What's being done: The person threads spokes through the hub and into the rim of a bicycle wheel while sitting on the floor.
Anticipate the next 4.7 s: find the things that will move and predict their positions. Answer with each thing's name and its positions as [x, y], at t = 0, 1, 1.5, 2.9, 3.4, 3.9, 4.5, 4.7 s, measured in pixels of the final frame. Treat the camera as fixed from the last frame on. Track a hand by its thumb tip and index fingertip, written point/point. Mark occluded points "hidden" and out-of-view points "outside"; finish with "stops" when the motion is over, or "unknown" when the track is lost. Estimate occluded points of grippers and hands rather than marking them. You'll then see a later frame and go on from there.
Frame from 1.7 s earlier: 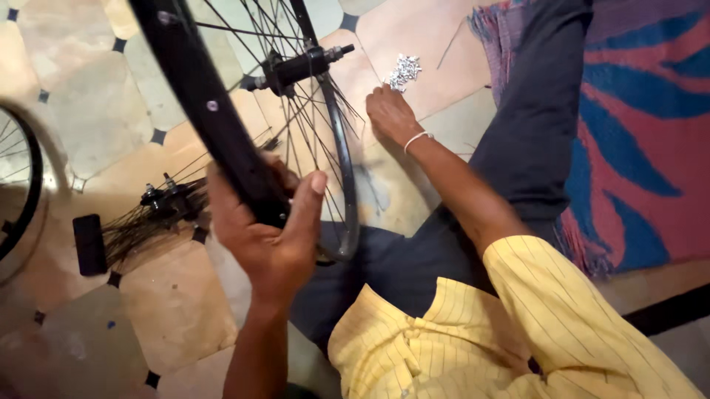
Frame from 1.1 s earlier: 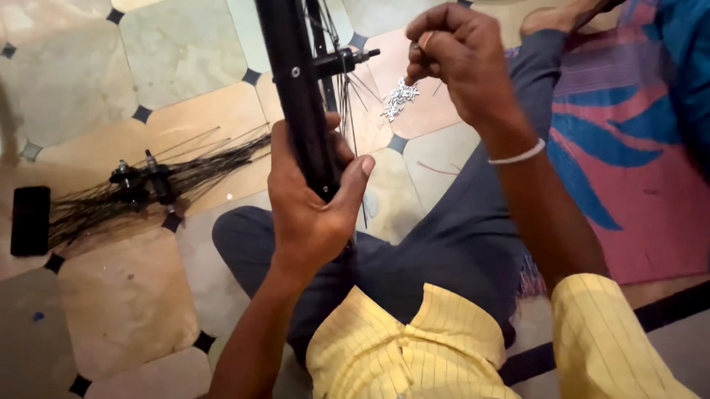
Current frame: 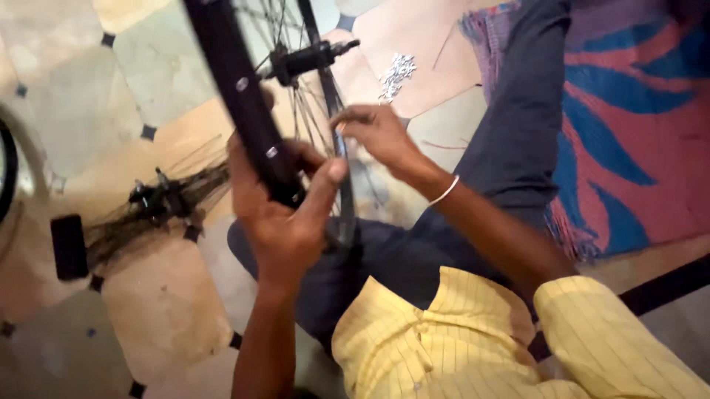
black partly laced bicycle wheel: [283, 75] [309, 62] [314, 55] [313, 53] [311, 49] [293, 69] [308, 74] [309, 73]
left hand: [339, 163]/[270, 109] [327, 172]/[272, 131] [333, 182]/[267, 134] [348, 181]/[284, 141] [345, 178]/[280, 129] [227, 188]/[210, 154] [189, 182]/[215, 202] [183, 183]/[215, 200]
right hand: [339, 124]/[331, 109] [356, 81]/[355, 75] unknown

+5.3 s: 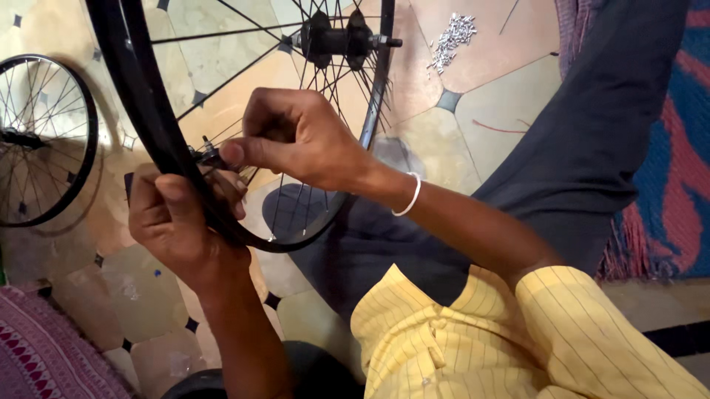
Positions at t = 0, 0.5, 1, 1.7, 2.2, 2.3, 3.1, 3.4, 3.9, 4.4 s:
black partly laced bicycle wheel: [297, 55] [295, 54] [290, 55] [283, 56] [277, 60] [280, 60] [286, 36] [264, 26] [261, 22] [227, 54]
left hand: [161, 184]/[197, 197] [159, 184]/[196, 194] [174, 173]/[179, 132] [180, 179]/[190, 137] [178, 182]/[182, 141] [178, 179]/[183, 140] [311, 201]/[260, 157] [334, 175]/[249, 150] [322, 163]/[246, 151] [342, 172]/[281, 140]
right hand: [231, 153]/[256, 147] [230, 155]/[256, 147] [217, 168]/[207, 160] [222, 152]/[209, 162] [230, 171]/[203, 149] [223, 167]/[206, 162] [301, 121]/[305, 107] [391, 81]/[393, 56] [428, 62]/[428, 52] outside

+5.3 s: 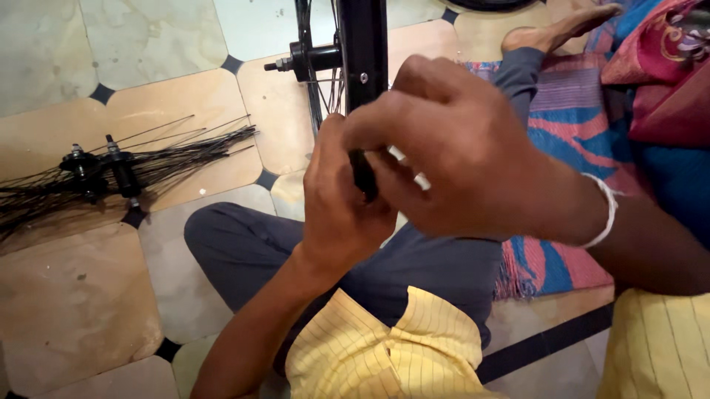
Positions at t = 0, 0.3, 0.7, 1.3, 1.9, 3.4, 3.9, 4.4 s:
black partly laced bicycle wheel: [346, 64] [341, 62] [331, 56] [339, 53] [334, 59] [337, 44] [349, 48] [350, 46]
left hand: [406, 165]/[372, 136] [396, 167]/[364, 135] [323, 150]/[295, 107] [321, 158]/[290, 110] [310, 162]/[285, 114] [332, 158]/[300, 147] [346, 150]/[291, 120] [328, 158]/[282, 128]
right hand: [375, 145]/[351, 132] [371, 145]/[366, 117] [325, 152]/[287, 133] [320, 168]/[276, 122] [316, 170]/[287, 135] [335, 122]/[330, 116] [358, 119]/[364, 100] [345, 120]/[338, 129]

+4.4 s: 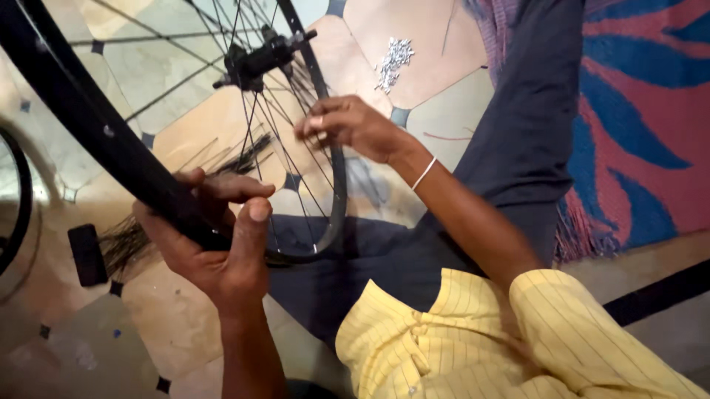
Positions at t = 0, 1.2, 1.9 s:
black partly laced bicycle wheel: [238, 72] [235, 79] [243, 86]
left hand: [255, 197]/[196, 185] [298, 205]/[223, 179] [301, 211]/[241, 190]
right hand: [317, 118]/[315, 129] [293, 87]/[304, 90] [330, 122]/[328, 101]

